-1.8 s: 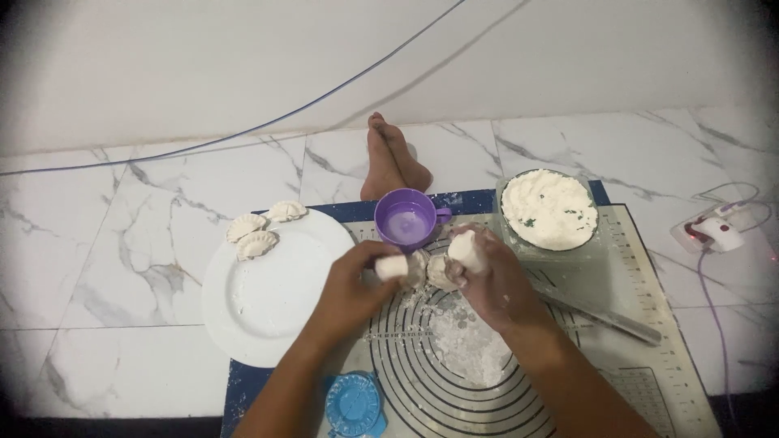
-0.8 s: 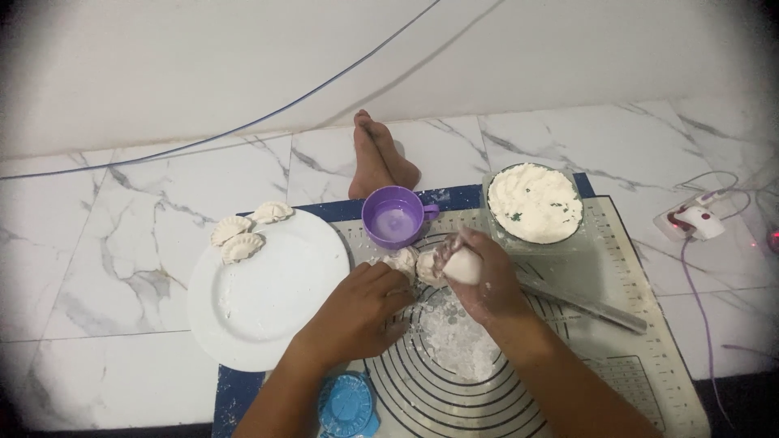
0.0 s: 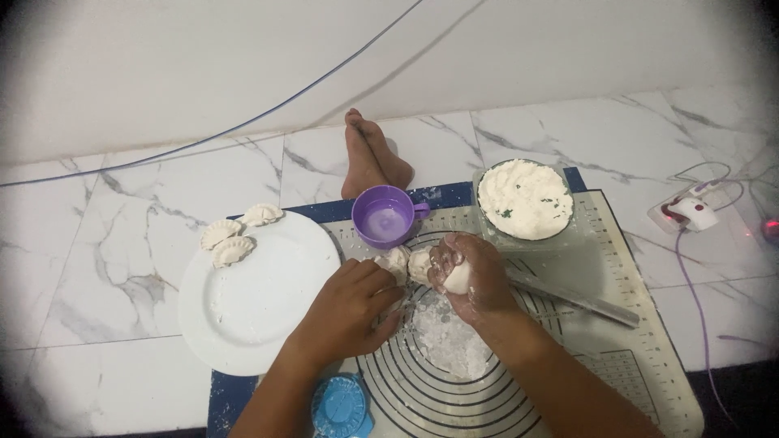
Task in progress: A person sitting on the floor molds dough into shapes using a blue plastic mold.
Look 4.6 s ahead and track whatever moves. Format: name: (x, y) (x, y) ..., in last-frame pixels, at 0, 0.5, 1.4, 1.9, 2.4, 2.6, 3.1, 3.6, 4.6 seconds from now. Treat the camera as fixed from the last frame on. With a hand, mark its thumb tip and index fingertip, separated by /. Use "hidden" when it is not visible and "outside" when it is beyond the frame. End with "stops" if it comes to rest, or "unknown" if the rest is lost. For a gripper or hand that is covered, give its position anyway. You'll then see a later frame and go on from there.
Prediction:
large smooth white dough ball: (458, 277) (421, 251) (420, 257) (414, 258) (398, 262) (395, 264) (394, 270) (393, 260) (400, 265)
left hand: (396, 314)/(403, 295) (382, 278)/(385, 261) (381, 273)/(382, 255) (391, 291)/(385, 248) (394, 284)/(384, 247) (394, 284)/(383, 248) (392, 288)/(385, 256) (398, 282)/(381, 241) (400, 287)/(382, 241)
right hand: (453, 241)/(465, 259) (433, 245)/(417, 225) (418, 256)/(415, 227) (411, 266)/(412, 227) (401, 275)/(404, 245) (400, 270)/(402, 243) (397, 280)/(403, 256) (397, 272)/(403, 249) (401, 267)/(404, 238)

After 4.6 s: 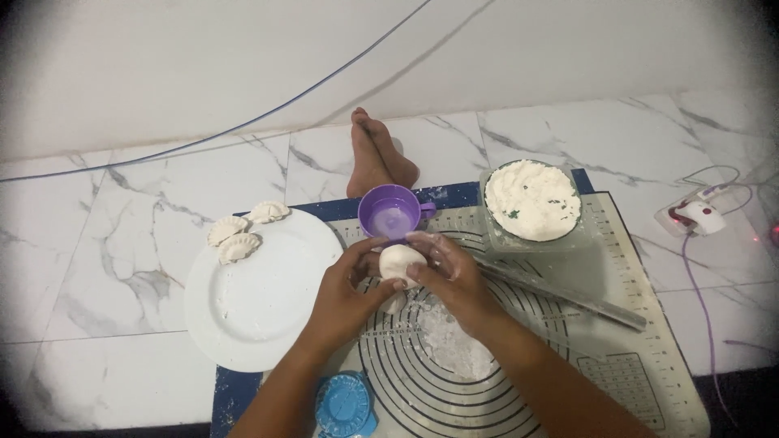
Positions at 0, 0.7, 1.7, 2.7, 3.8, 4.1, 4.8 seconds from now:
large smooth white dough ball: (402, 264) (443, 264) (435, 260) (443, 267) (433, 225) (396, 214) (388, 193)
left hand: (401, 287)/(384, 240) (365, 259)/(359, 233) (363, 253)/(364, 237) (362, 255)/(364, 239) (346, 238)/(350, 229) (342, 238)/(348, 230) (337, 238)/(343, 229)
right hand: (403, 267)/(406, 238) (456, 222)/(437, 224) (442, 234)/(422, 225) (444, 244)/(427, 235) (410, 242)/(416, 201) (397, 231)/(394, 204) (393, 214)/(388, 177)

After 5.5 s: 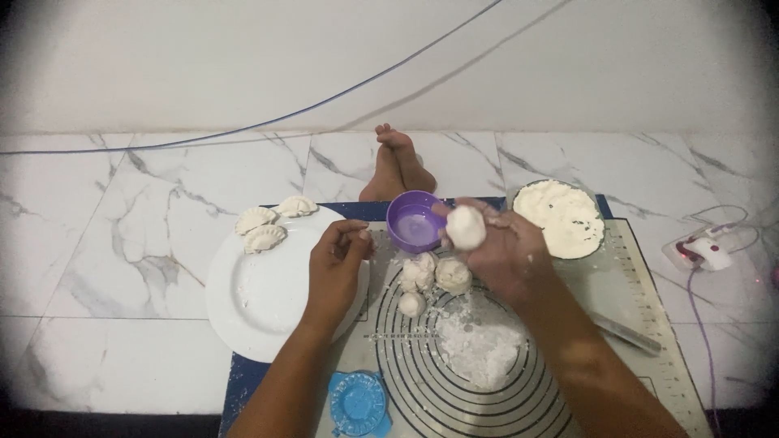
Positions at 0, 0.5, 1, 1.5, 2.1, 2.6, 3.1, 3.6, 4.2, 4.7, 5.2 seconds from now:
large smooth white dough ball: (465, 227) (479, 266) (472, 269) (453, 257) (473, 287) (473, 267) (466, 254) (477, 262) (476, 280) (465, 273) (452, 259)
right hand: (486, 211)/(463, 198) (474, 228)/(477, 254) (479, 227)/(471, 252) (465, 227)/(446, 222) (491, 226)/(483, 275) (473, 229)/(465, 249) (476, 229)/(455, 226) (484, 226)/(471, 245) (481, 227)/(476, 268) (462, 245)/(458, 262) (461, 232)/(442, 232)

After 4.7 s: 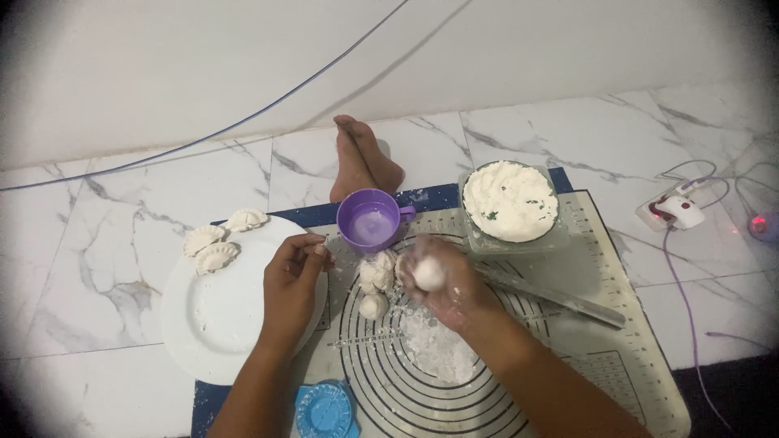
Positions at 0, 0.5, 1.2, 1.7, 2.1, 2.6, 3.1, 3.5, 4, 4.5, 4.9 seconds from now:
large smooth white dough ball: (428, 273) (413, 260) (410, 261) (432, 277) (426, 265) (434, 268) (437, 284) (432, 277) (428, 269) (416, 268) (437, 280)
right hand: (423, 243)/(421, 261) (418, 231)/(403, 231) (419, 233)/(396, 235) (424, 242)/(428, 264) (426, 235)/(410, 247) (440, 230)/(414, 244) (437, 228)/(428, 264) (436, 226)/(428, 256) (426, 237)/(414, 250) (422, 237)/(404, 242) (431, 235)/(429, 270)

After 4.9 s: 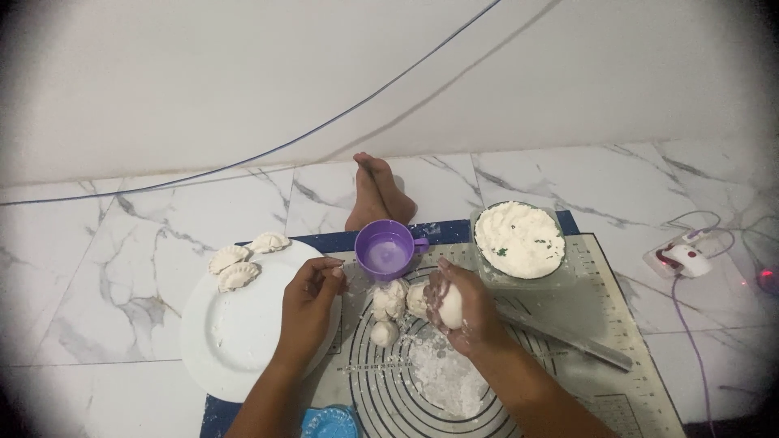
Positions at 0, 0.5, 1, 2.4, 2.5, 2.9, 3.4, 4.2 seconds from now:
large smooth white dough ball: (450, 307) (452, 300) (442, 299) (451, 307) (450, 311) (446, 294) (435, 290) (450, 304)
right hand: (446, 262)/(443, 296) (461, 254)/(444, 273) (441, 264)/(427, 279) (449, 262)/(453, 298) (446, 266)/(451, 299) (445, 270)/(436, 268) (443, 266)/(427, 258) (452, 263)/(449, 285)

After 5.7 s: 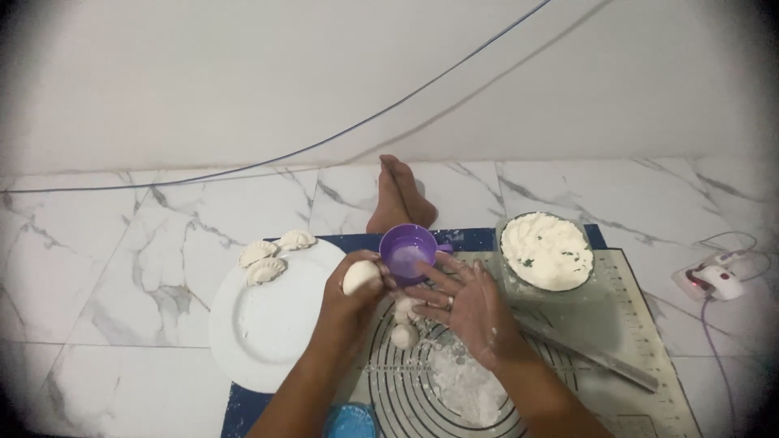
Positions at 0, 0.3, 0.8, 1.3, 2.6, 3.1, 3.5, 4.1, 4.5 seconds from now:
large smooth white dough ball: (360, 277) (358, 290) (367, 276) (351, 297) (344, 278) (350, 283) (341, 279) (340, 284) (337, 295)
left hand: (377, 286)/(377, 259) (355, 255)/(363, 277) (356, 256)/(374, 253) (341, 249)/(352, 290) (336, 249)/(351, 249) (345, 252)/(358, 243) (324, 245)/(341, 247) (312, 243)/(339, 252) (312, 246)/(331, 270)
right hand: (482, 259)/(436, 254) (478, 261)/(441, 256) (473, 262)/(441, 263) (465, 266)/(438, 268) (457, 268)/(433, 271) stops

